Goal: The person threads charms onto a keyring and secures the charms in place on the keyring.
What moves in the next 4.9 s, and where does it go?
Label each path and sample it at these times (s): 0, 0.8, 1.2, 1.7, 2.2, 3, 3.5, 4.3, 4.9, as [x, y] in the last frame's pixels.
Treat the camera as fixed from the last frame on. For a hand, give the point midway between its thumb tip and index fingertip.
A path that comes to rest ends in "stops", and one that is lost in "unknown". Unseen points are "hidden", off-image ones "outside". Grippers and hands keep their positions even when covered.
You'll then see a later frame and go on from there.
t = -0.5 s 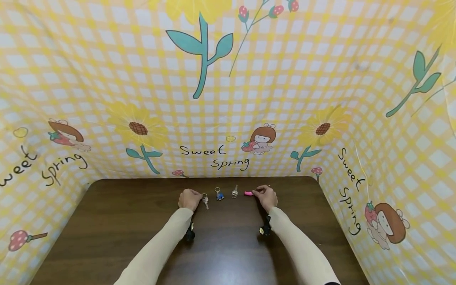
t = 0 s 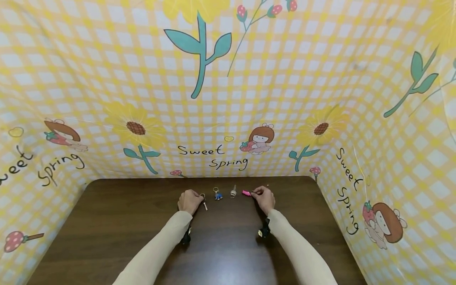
silver key with large ring: [204, 202] [204, 201] [204, 201] [200, 204] [204, 197] [221, 199] [227, 204] stops
pink charm keychain: [247, 193] [249, 194] [249, 195] [251, 196] [246, 197] [237, 201] [233, 206] stops
left hand: [194, 198] [191, 196] [195, 196] [195, 197] [198, 191] [214, 193] [220, 199] stops
right hand: [245, 192] [245, 191] [244, 192] [245, 188] [239, 186] [232, 189] [227, 194] [226, 198] [226, 199]

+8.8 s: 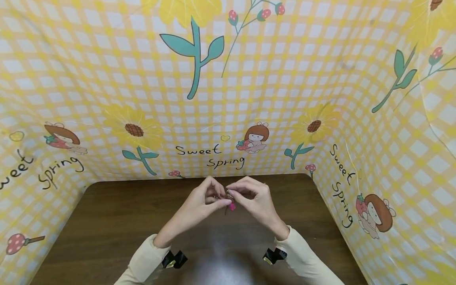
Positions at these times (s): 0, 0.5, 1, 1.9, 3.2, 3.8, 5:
pink charm keychain: [232, 207] [231, 210] [228, 208] [230, 207] [225, 208] [224, 212] [228, 207]
right hand: [222, 190] [222, 194] [222, 196] [225, 194] [221, 196] [218, 200] [222, 194]

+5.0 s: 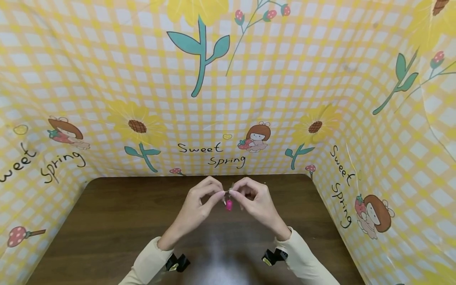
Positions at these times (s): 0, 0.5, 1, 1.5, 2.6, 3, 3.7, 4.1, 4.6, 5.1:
silver key with large ring: [225, 200] [230, 195] [228, 193] [227, 194] [249, 198] [249, 200] [251, 194] [251, 195] [253, 187] [253, 187]
pink charm keychain: [229, 204] [231, 203] [230, 202] [227, 209] [249, 205] [253, 204] [255, 199] [253, 198] [252, 196] [251, 193]
left hand: [217, 196] [218, 195] [219, 197] [220, 201] [201, 194] [202, 194] [197, 188] [203, 188] [207, 193] [214, 190]
right hand: [225, 191] [225, 189] [224, 189] [223, 193] [243, 193] [249, 193] [250, 190] [243, 188] [227, 189] [227, 187]

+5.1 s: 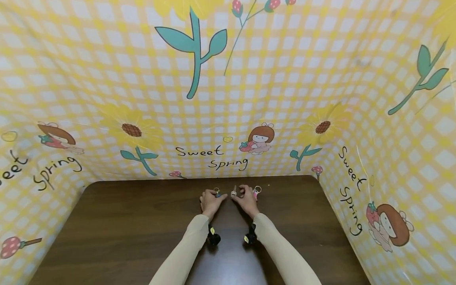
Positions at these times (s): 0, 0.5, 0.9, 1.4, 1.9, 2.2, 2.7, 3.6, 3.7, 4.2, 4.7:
blue charm with gold ring: [217, 195] [218, 196] [216, 197] [212, 199] [215, 190] [220, 192] [222, 197] [214, 208] [214, 210] stops
silver key with small ring: [234, 192] [235, 193] [234, 196] [236, 192] [234, 181] [237, 177] [237, 176] [234, 182] [234, 182] [233, 184] [230, 185]
left hand: [215, 193] [212, 195] [208, 194] [205, 194] [208, 183] [212, 182] [217, 187] [212, 193] stops
right hand: [228, 190] [228, 193] [227, 194] [228, 192] [222, 184] [222, 180] [224, 177] [224, 176] [225, 176] [224, 177] [221, 179]

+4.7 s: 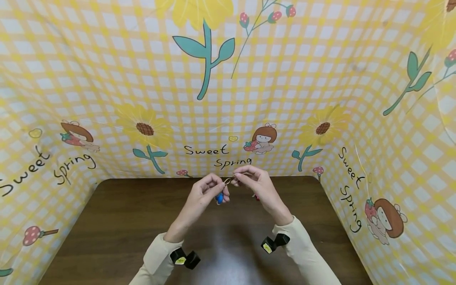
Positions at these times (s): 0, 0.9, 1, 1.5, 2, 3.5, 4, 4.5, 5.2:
silver key with small ring: [235, 179] [236, 184] [235, 184] [233, 187] [233, 187] [232, 191] [231, 191] [229, 191] [226, 192]
right hand: [227, 174] [228, 176] [227, 176] [224, 180] [224, 179] [223, 186] [222, 187] [221, 186] [218, 190]

